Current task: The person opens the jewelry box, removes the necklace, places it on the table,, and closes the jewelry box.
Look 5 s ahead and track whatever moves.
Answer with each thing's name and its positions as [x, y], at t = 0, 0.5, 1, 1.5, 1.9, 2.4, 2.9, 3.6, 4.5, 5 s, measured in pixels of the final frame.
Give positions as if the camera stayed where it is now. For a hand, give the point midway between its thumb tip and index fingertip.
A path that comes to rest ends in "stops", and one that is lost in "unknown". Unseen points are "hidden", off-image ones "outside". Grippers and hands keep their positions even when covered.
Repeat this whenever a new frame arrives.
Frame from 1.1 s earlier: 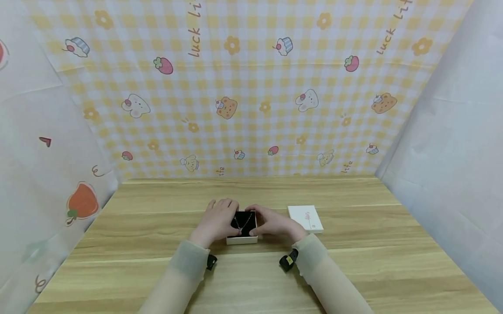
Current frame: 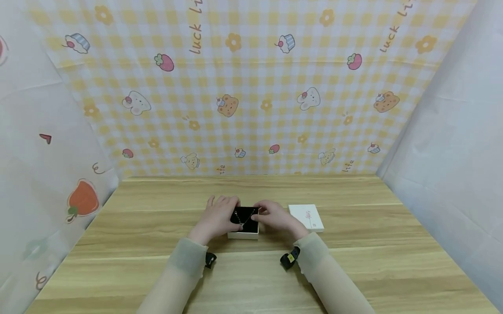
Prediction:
black foam jewelry insert: [244, 220] [244, 219] [245, 218] [245, 217] [247, 212] [248, 208] [250, 205] [248, 206] [247, 203] [245, 199]
thin necklace with pendant: [243, 221] [243, 220] [243, 219] [245, 217] [247, 212] [247, 207] [248, 204] [248, 205] [247, 202] [245, 198]
left hand: [238, 220] [239, 219] [238, 218] [239, 209] [235, 200] [232, 199] [234, 202] [238, 207] [238, 205] [238, 201]
right hand: [248, 215] [249, 214] [249, 211] [251, 208] [253, 204] [255, 202] [258, 200] [257, 201] [259, 195] [257, 196]

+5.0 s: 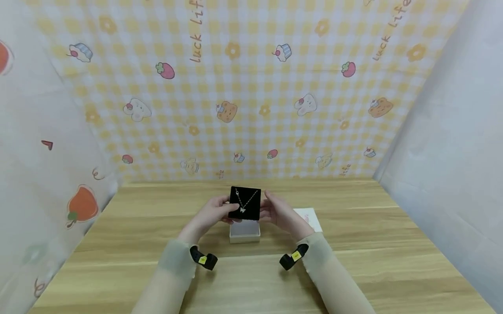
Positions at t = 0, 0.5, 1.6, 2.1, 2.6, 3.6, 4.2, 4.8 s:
black foam jewelry insert: [244, 203] [245, 204] [248, 209] [249, 211] [250, 212] stops
thin necklace with pendant: [244, 202] [245, 201] [249, 207] [249, 208] [250, 209] stops
left hand: [237, 205] [237, 206] [241, 210] [241, 212] [241, 213] [242, 214] stops
right hand: [256, 200] [248, 196] [250, 186] [251, 185] [250, 186] [252, 183] stops

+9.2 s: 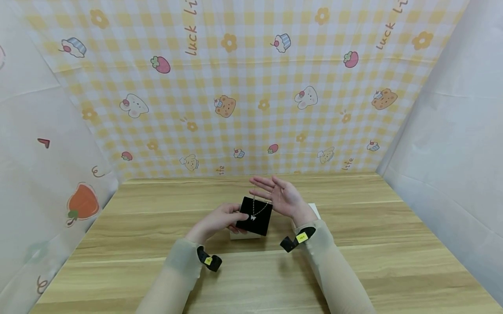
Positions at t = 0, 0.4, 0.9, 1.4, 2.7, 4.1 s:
black foam jewelry insert: [254, 215] [254, 215] [256, 216] [255, 214] [254, 214] [243, 206]
thin necklace with pendant: [257, 208] [257, 207] [259, 205] [258, 203] [262, 193] [268, 201]
left hand: [246, 218] [246, 217] [247, 217] [246, 216] [246, 216] [235, 209]
right hand: [260, 177] [261, 176] [263, 175] [264, 173] [269, 166] [275, 178]

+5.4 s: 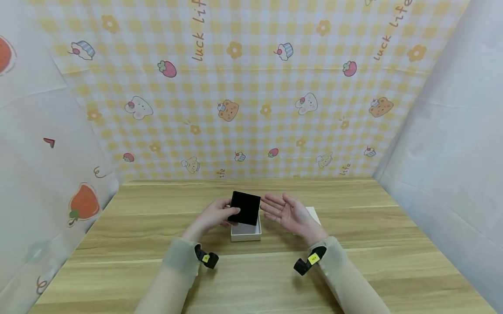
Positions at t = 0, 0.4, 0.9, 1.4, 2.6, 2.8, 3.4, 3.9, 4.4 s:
black foam jewelry insert: [244, 208] [245, 208] [245, 208] [245, 208] [264, 236] [265, 229] [245, 207] [247, 210] [247, 211]
left hand: [236, 210] [236, 210] [236, 210] [236, 210] [260, 230] [259, 223] [239, 197] [242, 206] [243, 206]
right hand: [272, 196] [270, 197] [272, 195] [273, 193] [278, 186] stops

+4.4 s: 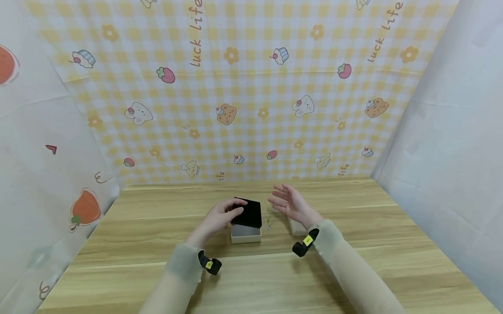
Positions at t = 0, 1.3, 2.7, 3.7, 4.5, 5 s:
thin necklace with pendant: [270, 218] [272, 217] [274, 213] [277, 211] stops
right hand: [277, 186] [278, 191] [280, 186] [287, 184] stops

